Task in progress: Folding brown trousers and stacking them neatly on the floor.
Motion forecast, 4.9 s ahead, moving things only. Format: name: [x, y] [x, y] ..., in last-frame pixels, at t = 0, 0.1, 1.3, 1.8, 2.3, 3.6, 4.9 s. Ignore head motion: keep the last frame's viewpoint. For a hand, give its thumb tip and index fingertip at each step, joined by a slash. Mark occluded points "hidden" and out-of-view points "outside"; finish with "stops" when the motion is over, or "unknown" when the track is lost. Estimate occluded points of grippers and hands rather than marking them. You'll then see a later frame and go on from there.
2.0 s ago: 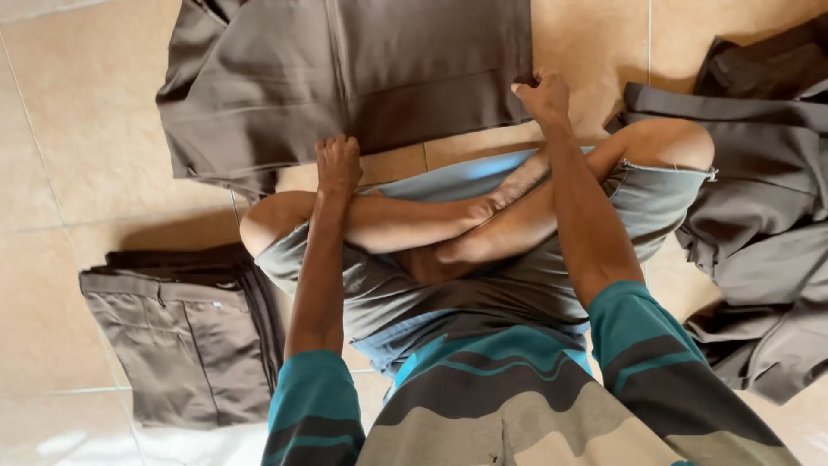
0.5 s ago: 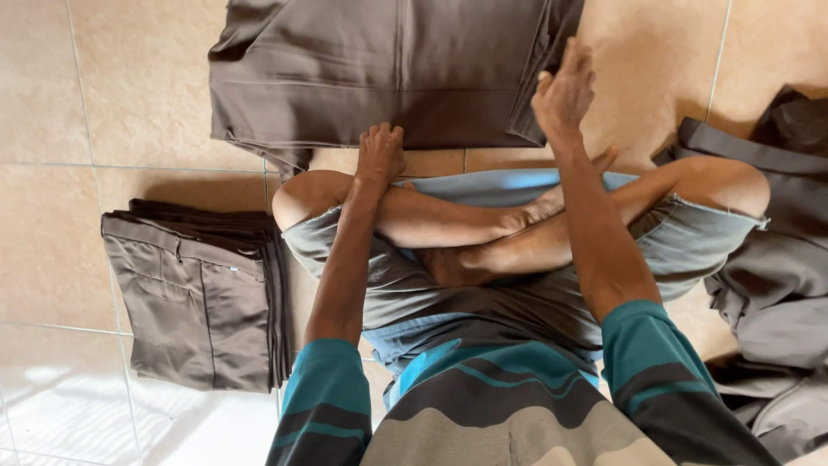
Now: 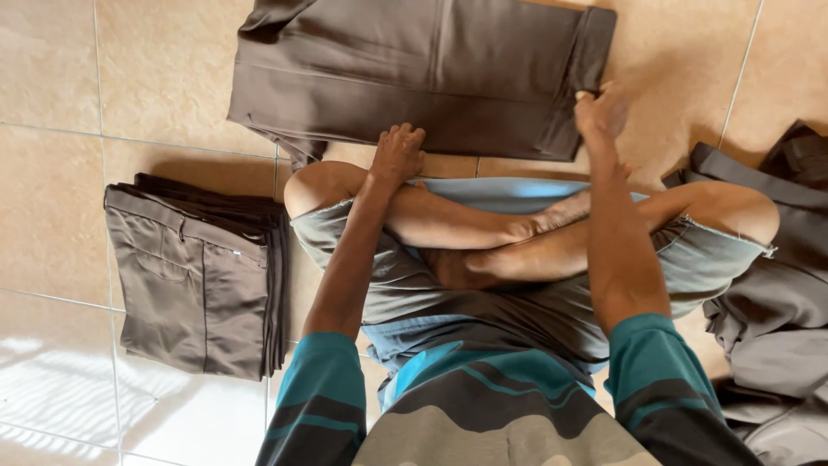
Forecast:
brown trousers: [414, 75] [426, 76] [438, 79] [431, 76] [427, 73] [457, 73] [446, 71]
left hand: [420, 154]/[417, 144] [426, 156]/[421, 146] [434, 158]/[428, 147] [433, 160]/[429, 146] [528, 135]/[501, 129] [448, 140]/[442, 129] [445, 111]/[439, 103]
right hand: [585, 91]/[606, 87] [605, 86]/[627, 81] [614, 94]/[661, 92] [524, 105]/[541, 88] [571, 103]/[584, 87] [637, 103]/[644, 109] [601, 115]/[610, 117]

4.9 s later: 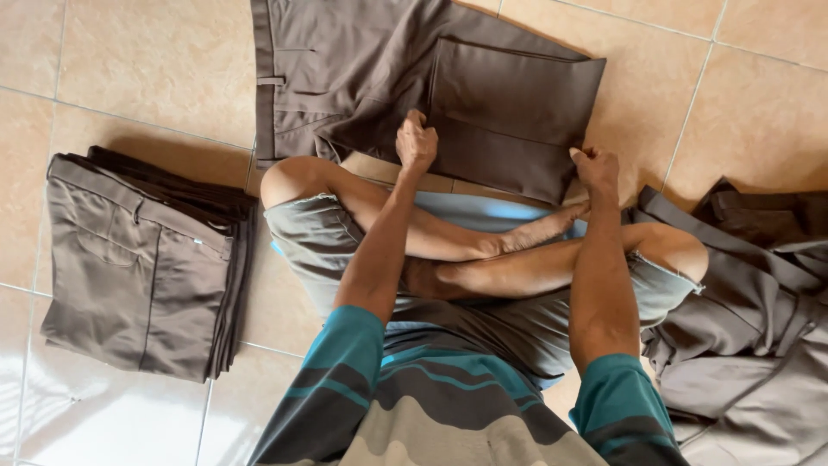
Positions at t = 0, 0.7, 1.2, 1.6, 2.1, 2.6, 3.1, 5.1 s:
brown trousers: [433, 93] [450, 96] [452, 97] [450, 97] [482, 106] [398, 95] [437, 84] [416, 53]
left hand: [429, 130]/[424, 122] [433, 138]/[429, 124] [473, 139]/[468, 137] [458, 136]/[452, 134] [484, 156]/[486, 131] [461, 157]/[471, 147] [467, 163]/[463, 158] [523, 55]/[555, 37]
right hand: [570, 152]/[577, 155] [628, 146]/[668, 156] [618, 148]/[637, 156] [611, 148]/[629, 153] [683, 102]/[698, 107] [406, 78]/[407, 65] [519, 114]/[527, 113] outside

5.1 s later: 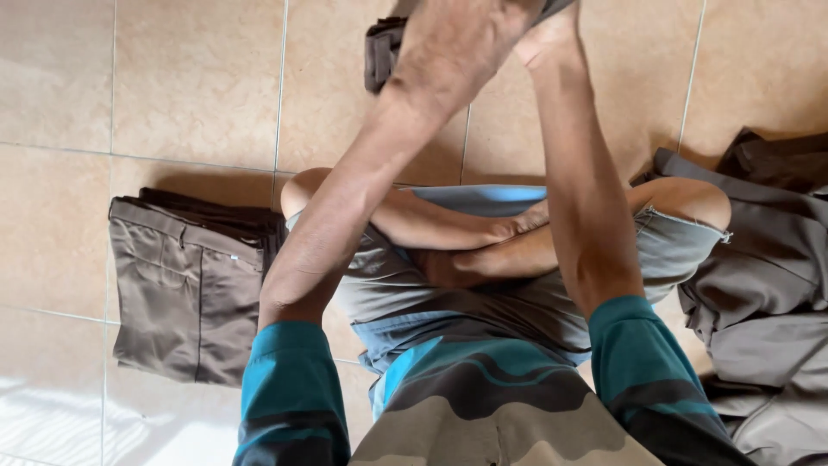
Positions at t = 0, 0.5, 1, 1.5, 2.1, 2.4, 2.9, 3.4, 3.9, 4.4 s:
brown trousers: [395, 45] [474, 68] [484, 62] [469, 50] [494, 50] [488, 59] [493, 72] stops
left hand: [486, 24]/outside [461, 164]/[452, 147] [488, 155]/[483, 161] [376, 95]/[346, 86] [413, 99]/[396, 106] [460, 152]/[457, 152] [392, 102]/[374, 86] [391, 121]/[382, 120] [385, 113]/[381, 115] [458, 151]/[420, 144]
right hand: outside [524, 126]/[514, 148] [544, 97]/[555, 90] [508, 121]/[536, 118] [518, 119]/[532, 122] [549, 96]/[574, 76] [513, 156]/[523, 148] [536, 165]/[549, 154] [545, 163]/[552, 164] [534, 146]/[560, 137]

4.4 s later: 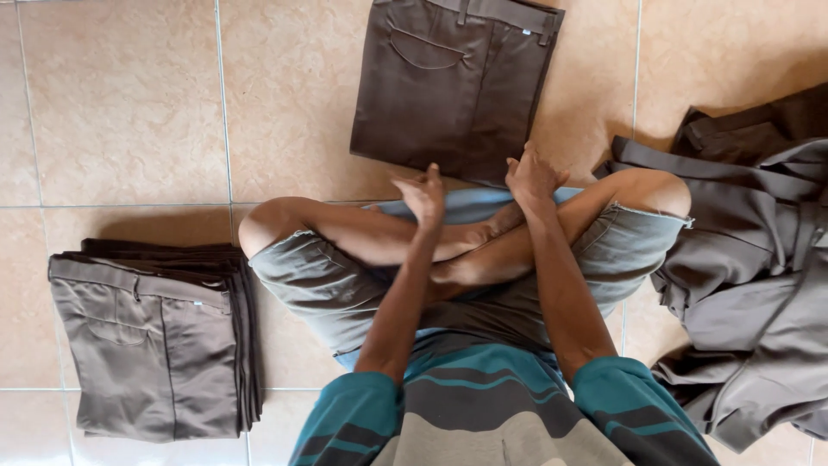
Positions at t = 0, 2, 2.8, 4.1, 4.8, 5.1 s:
brown trousers: [455, 85] [434, 93] [412, 103] [454, 103] [440, 101] [436, 105]
left hand: [431, 169]/[392, 166] [309, 82]/[303, 52] [403, 174]/[372, 148] [346, 172]/[340, 166] [369, 138]/[346, 116] [369, 143]/[352, 118]
right hand: [507, 160]/[530, 147] [449, 191]/[441, 184] [468, 159]/[489, 147] [510, 129]/[519, 133] [491, 129]/[510, 106] [497, 125]/[514, 104]

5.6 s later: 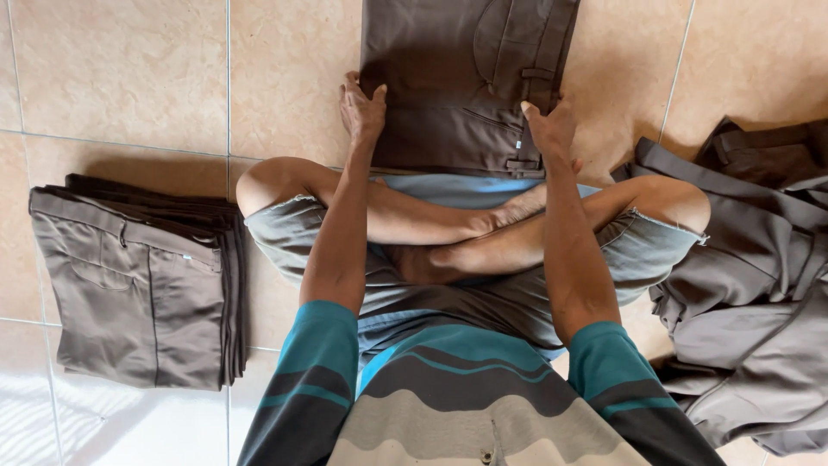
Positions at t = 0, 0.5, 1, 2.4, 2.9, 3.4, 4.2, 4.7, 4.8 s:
brown trousers: [463, 80] [464, 72] [369, 50] [156, 302] [162, 284] stops
brown trousers: [763, 343] [763, 343] [763, 343] [763, 343] [763, 343] [763, 343] [763, 343] outside outside
left hand: [382, 86]/[361, 77] [381, 75]/[366, 65] [259, 68]/[249, 72] [152, 372]/[158, 374] [128, 293]/[76, 323] [567, 93]/[532, 18] outside [792, 316]/outside outside
right hand: [528, 102]/[556, 93] [525, 72]/[551, 49] outside [173, 257]/[144, 237] [210, 162]/[179, 136] [701, 153]/[736, 121] outside outside outside

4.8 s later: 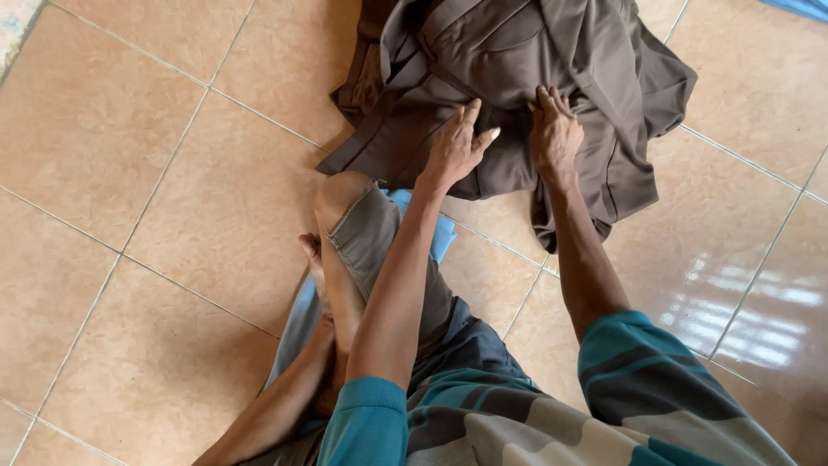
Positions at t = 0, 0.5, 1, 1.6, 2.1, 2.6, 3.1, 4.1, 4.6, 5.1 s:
brown trousers: [530, 84] [465, 111] [118, 217] [189, 334] [166, 387] [151, 368] [188, 319] [189, 334] [139, 386] [114, 411]
left hand: [496, 128]/[478, 100] [360, 90]/[333, 75] outside [235, 349]/[185, 395] [182, 392]/[211, 384] [227, 345]/[198, 325] [240, 375]/[190, 359] [215, 351]/[226, 351] [187, 377]/[195, 383] [178, 382]/[175, 387]
right hand: [536, 106]/[539, 86] [414, 175]/[481, 132] [200, 167]/[178, 112] [288, 269]/[265, 221] [246, 341]/[235, 343] [245, 320]/[242, 318] [289, 318]/[265, 301] [290, 319]/[281, 307] [237, 343]/[226, 319] [228, 355]/[227, 348]

